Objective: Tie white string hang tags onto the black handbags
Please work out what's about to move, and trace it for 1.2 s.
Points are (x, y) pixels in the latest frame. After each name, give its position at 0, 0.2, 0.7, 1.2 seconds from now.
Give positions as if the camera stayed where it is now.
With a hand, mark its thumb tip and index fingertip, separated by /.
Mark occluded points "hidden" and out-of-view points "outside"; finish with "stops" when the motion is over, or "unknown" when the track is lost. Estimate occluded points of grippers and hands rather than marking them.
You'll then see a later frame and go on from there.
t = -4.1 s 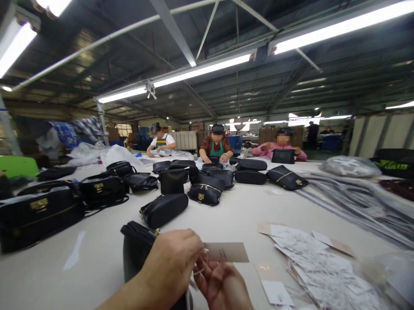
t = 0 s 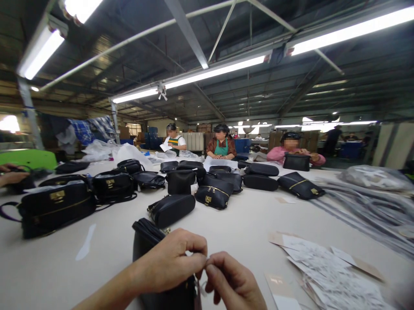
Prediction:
right hand: (210, 262)/(204, 272) (219, 253)/(214, 244) (226, 252)/(225, 256) (215, 262)/(215, 269)

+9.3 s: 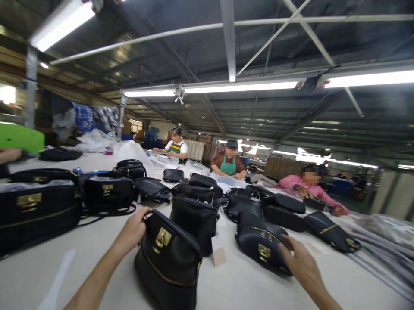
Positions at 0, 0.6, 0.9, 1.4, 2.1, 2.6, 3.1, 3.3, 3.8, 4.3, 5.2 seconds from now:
black handbag with gold clasp: (168, 261) outside outside outside outside outside outside outside outside outside outside
left hand: (146, 221)/(155, 216) (184, 292)/(193, 277) outside/(201, 308) outside outside unknown
right hand: (273, 242)/(271, 239) outside outside outside outside outside outside outside outside outside outside

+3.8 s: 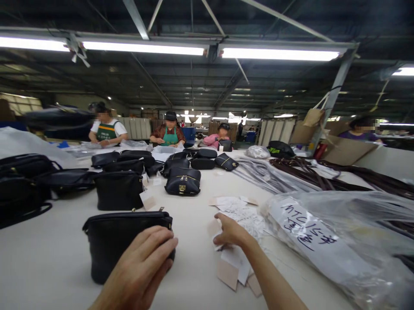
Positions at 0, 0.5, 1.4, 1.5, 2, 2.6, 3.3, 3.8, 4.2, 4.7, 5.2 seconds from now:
black handbag with gold clasp: (126, 245) (129, 247) (129, 247) (129, 247) (129, 247) (129, 247) (132, 251) (125, 254) (123, 255) stops
paper hang tag with white string: (215, 232) (197, 232) (181, 263) (178, 258) (221, 250) (195, 265) (184, 279) (174, 280) (174, 281) (175, 277) (172, 279)
left hand: (165, 256)/(180, 244) (202, 254)/(203, 244) (178, 230)/(180, 236) (178, 226)/(178, 231) (180, 216)/(180, 221) (179, 224)/(181, 215) (158, 236)/(164, 232) (156, 249)/(163, 247) (154, 252)/(166, 247) (154, 254)/(165, 247) (154, 258)/(171, 247)
right hand: (214, 241)/(213, 218) (197, 218)/(195, 203) (184, 215)/(178, 217) (183, 214)/(178, 220) (184, 224)/(181, 232) (179, 227)/(180, 236) (174, 250)/(174, 257) (171, 256)/(169, 263) (167, 257)/(165, 261) (167, 241)/(167, 242) (168, 239)/(156, 241)

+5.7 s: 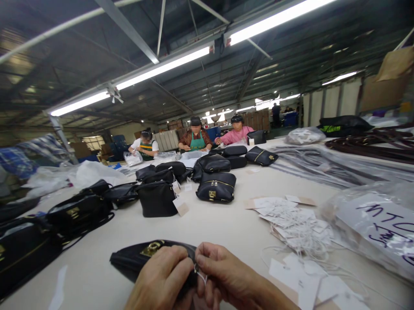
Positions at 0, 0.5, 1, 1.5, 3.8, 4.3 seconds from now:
black handbag with gold clasp: (154, 266) (152, 270) (154, 269) (156, 268) hidden (162, 237)
left hand: (183, 276)/(196, 270) (181, 285)/(192, 282) (185, 284)/(194, 282) (180, 286)/(192, 287) unknown
right hand: (195, 255)/(195, 262) (193, 272)/(193, 267) (201, 280)/(194, 273) (197, 284)/(192, 273) (197, 277)/(197, 282) (217, 219)/(220, 228)

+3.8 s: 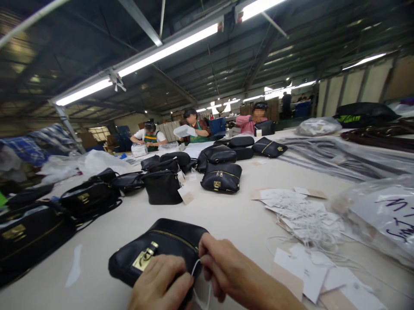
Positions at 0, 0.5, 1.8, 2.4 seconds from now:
right hand: (203, 261)/(204, 265) (224, 208)/(227, 216) (221, 203)/(225, 213) (221, 205)/(223, 211)

